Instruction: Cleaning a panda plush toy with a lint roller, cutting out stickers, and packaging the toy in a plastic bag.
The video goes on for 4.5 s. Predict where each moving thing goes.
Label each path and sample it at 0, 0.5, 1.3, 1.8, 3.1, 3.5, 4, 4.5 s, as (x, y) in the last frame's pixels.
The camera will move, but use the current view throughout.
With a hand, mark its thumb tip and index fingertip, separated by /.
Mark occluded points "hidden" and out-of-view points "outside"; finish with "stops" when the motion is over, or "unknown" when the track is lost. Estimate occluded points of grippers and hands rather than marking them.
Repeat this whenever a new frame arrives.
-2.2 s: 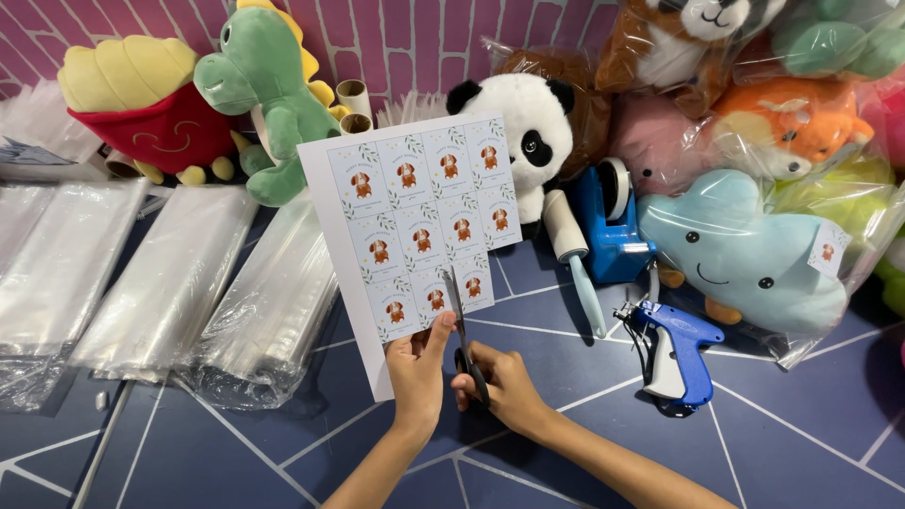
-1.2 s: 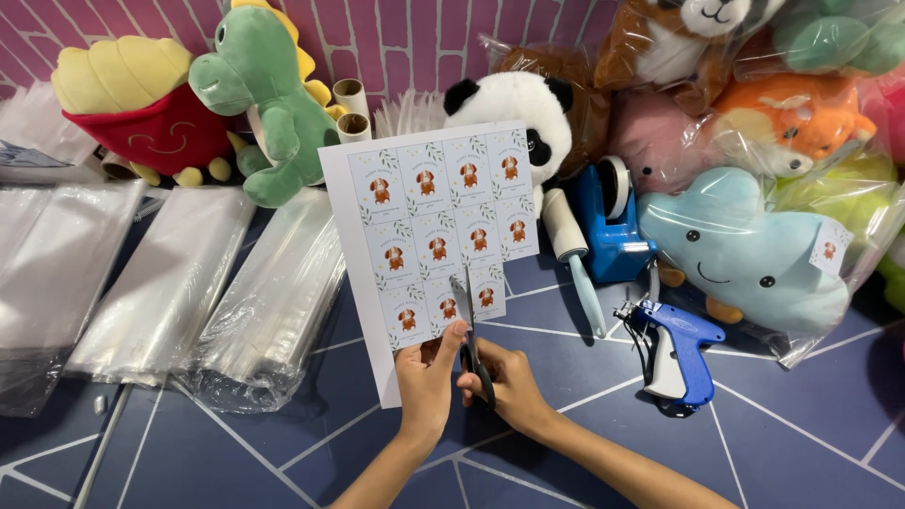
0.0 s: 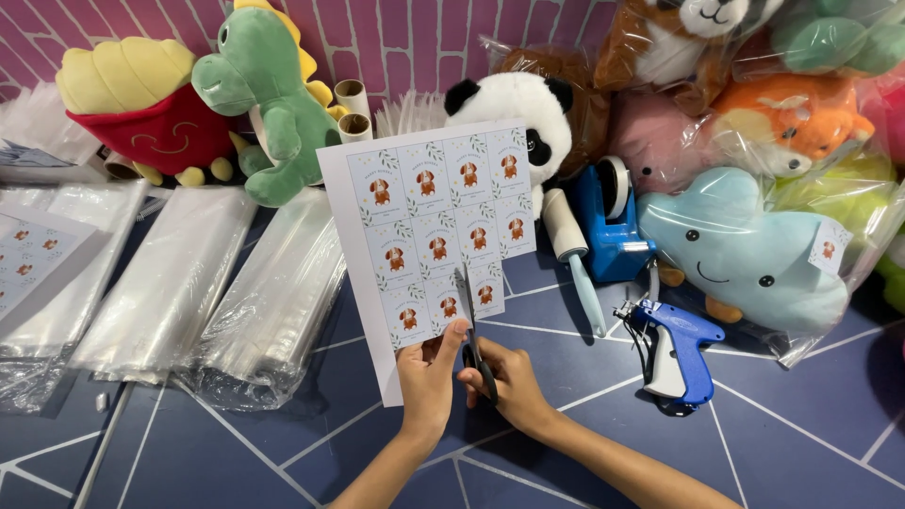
printed sheet of puppy tags: (428, 243) (428, 243) (428, 239) (345, 217) (458, 245) (399, 229) (402, 229) (410, 224)
black-handled scissors: (474, 341) (473, 340) (469, 338) (528, 320) (554, 303) (567, 291) (462, 351) (468, 347)
left hand: (462, 321)/(442, 368) (460, 321)/(465, 346) (451, 316)/(448, 352) (356, 290)/(367, 308) (436, 308)/(424, 284) (391, 288)/(390, 272) (383, 286)/(383, 273) (395, 290)/(391, 277)
right hand: (459, 375)/(473, 377) (460, 374)/(474, 378) (453, 373)/(477, 379) (509, 350)/(493, 329) (508, 301)/(515, 290) (526, 293)/(522, 300) (456, 384)/(482, 366) (461, 377)/(481, 376)

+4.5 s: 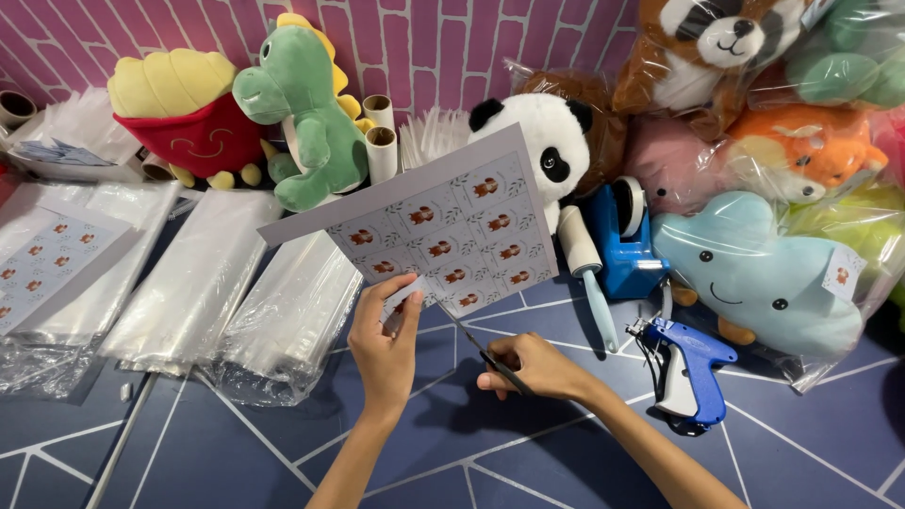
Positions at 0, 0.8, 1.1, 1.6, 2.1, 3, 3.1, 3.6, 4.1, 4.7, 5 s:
printed sheet of puppy tags: (436, 230) (468, 238) (468, 237) (473, 247) stops
left hand: (418, 293)/(415, 280) (453, 310)/(451, 289) (469, 318)/(455, 290) (466, 320)/(462, 296) stops
right hand: (475, 382)/(495, 383) (483, 374)/(493, 377) (482, 373)/(491, 376) (485, 371)/(476, 371) stops

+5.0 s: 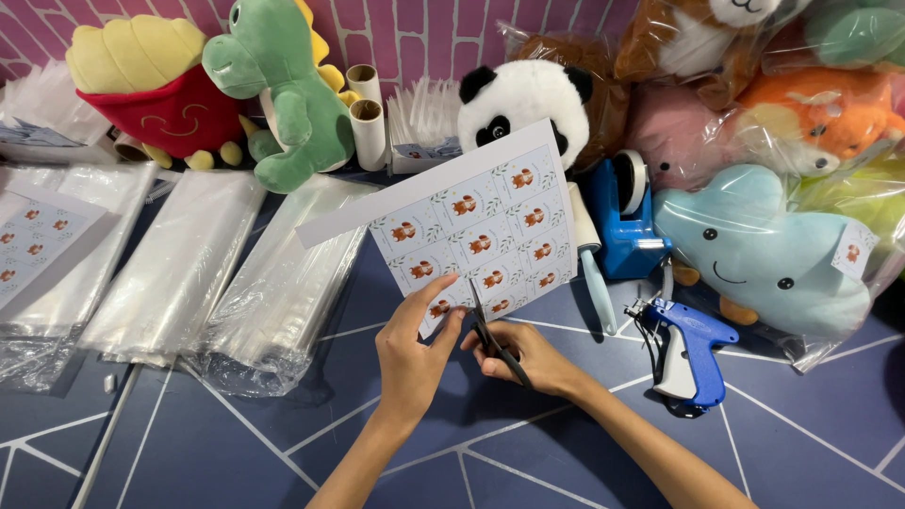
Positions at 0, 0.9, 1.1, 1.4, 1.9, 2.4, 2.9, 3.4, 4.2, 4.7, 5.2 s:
right hand: (477, 365)/(467, 353) (477, 365)/(475, 354) (477, 365)/(476, 356) (476, 365)/(485, 360) (475, 363)/(489, 362) (477, 362)/(494, 361) (475, 363)/(492, 361) (475, 362)/(493, 362) (474, 361)/(496, 364) (474, 360)/(500, 367) (474, 360)/(508, 364)

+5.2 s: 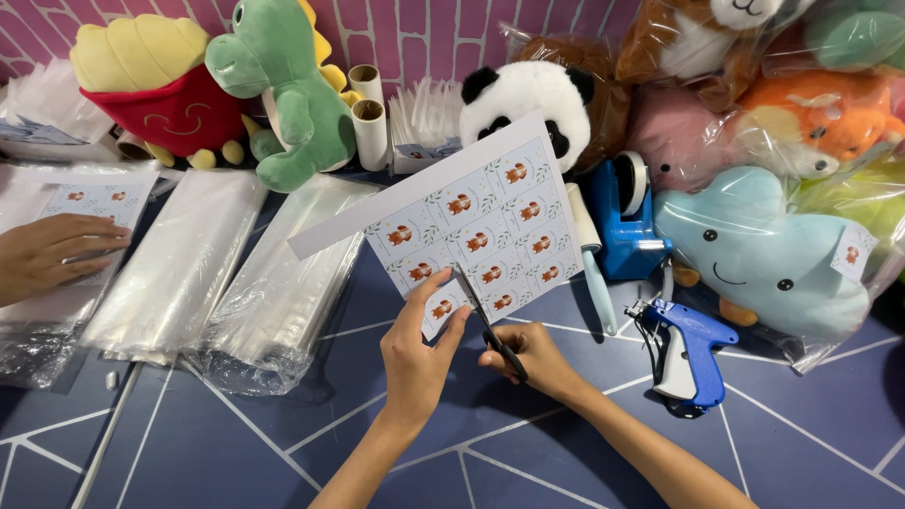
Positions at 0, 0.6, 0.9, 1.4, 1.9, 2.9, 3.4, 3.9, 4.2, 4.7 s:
printed sheet of puppy tags: (465, 223) (466, 223) (469, 224) (444, 225) (401, 220) (405, 246) stops
black-handled scissors: (486, 325) (487, 325) (488, 327) (483, 323) (495, 326) (781, 380) (770, 374) (777, 380) stops
small cut-out puppy tag: hidden hidden hidden (439, 309) (408, 292) (471, 322) (478, 326) (476, 323) (482, 325) (488, 322)
blue tagging gun: (690, 348) (690, 348) (690, 348) (690, 348) (690, 348) (690, 348) (690, 348) (695, 345) (700, 364) (735, 326)
left hand: (466, 311)/(445, 275) (465, 310)/(445, 274) (465, 310)/(446, 274) (462, 309)/(449, 279) (426, 289)/(396, 252) (477, 324)/(470, 301) (481, 325)/(473, 305) (470, 317)/(471, 320) (478, 322)/(475, 313) (477, 309)/(482, 312)
right hand: (475, 359)/(509, 364) (475, 358)/(510, 364) (475, 358)/(511, 365) (471, 356)/(505, 364) (495, 366)/(510, 375) (808, 426)/(822, 425) (799, 407)/(814, 398) (685, 364)/(735, 403) (697, 392)/(725, 387) (722, 364)/(699, 321)

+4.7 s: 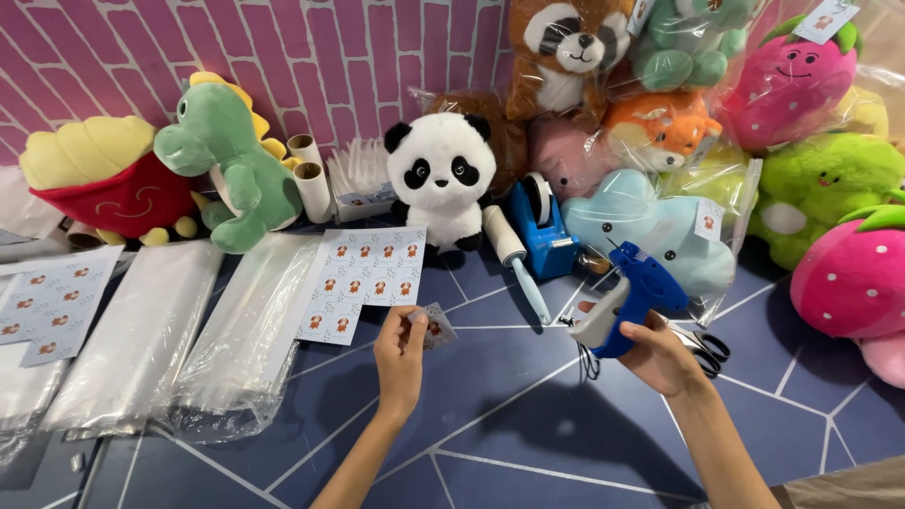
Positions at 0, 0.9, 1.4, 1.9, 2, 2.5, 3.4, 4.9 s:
small cut-out puppy tag: (433, 327) (468, 284) (471, 285) (466, 285) (466, 285) (468, 286) (466, 293) (489, 277)
blue tagging gun: (632, 294) (493, 337) (496, 342) (495, 341) (496, 342) (496, 342) (498, 342) (511, 315)
left hand: (421, 316)/(427, 320) (469, 280)/(466, 275) (469, 284)/(467, 280) (465, 281)/(464, 277) (466, 281)/(465, 278) (468, 282)/(465, 281) (453, 291)/(472, 289) (447, 255)/(453, 251)
right hand: (620, 322)/(602, 294) (479, 329)/(483, 311) (480, 327)/(484, 313) (480, 326)/(485, 315) (480, 328)/(486, 316) (479, 327)/(486, 316) (480, 325)/(482, 315) (490, 305)/(490, 305)

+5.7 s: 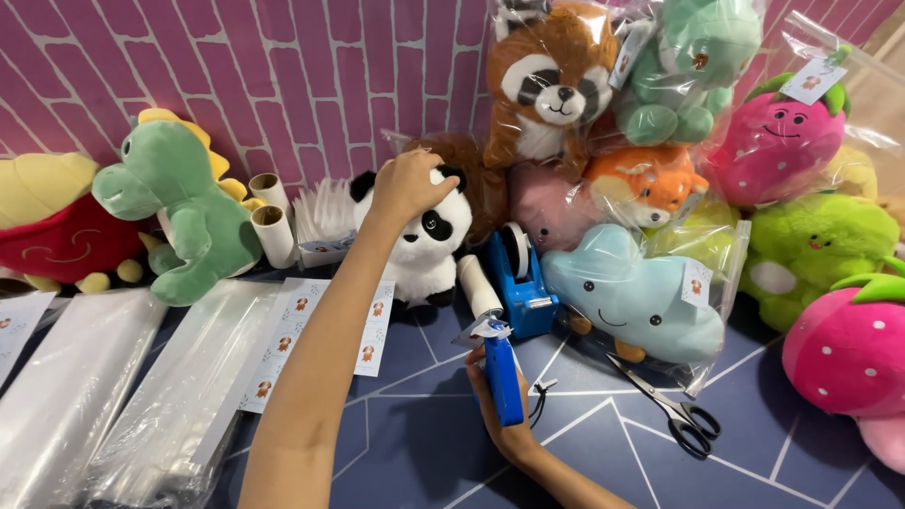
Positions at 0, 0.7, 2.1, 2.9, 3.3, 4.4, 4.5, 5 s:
small cut-out puppy tag: (485, 327) (484, 329) (432, 299) (431, 306) (430, 300) (425, 302) stops
blue tagging gun: (501, 373) (501, 378) (465, 341) (475, 338) (471, 334) (464, 336) stops
panda plush toy: (414, 233) (410, 218) (361, 329) (366, 332) (369, 330) stops
left hand: (456, 177)/(440, 174) (425, 165)/(426, 155) (411, 275)/(409, 274) (409, 272)/(406, 273) (414, 274)/(411, 274) (418, 282)/(422, 282) stops
right hand: (473, 365)/(471, 360) (472, 368)/(471, 363) (445, 323)/(455, 316) (454, 325)/(454, 321) (452, 324)/(455, 318) (447, 333)/(454, 314) stops

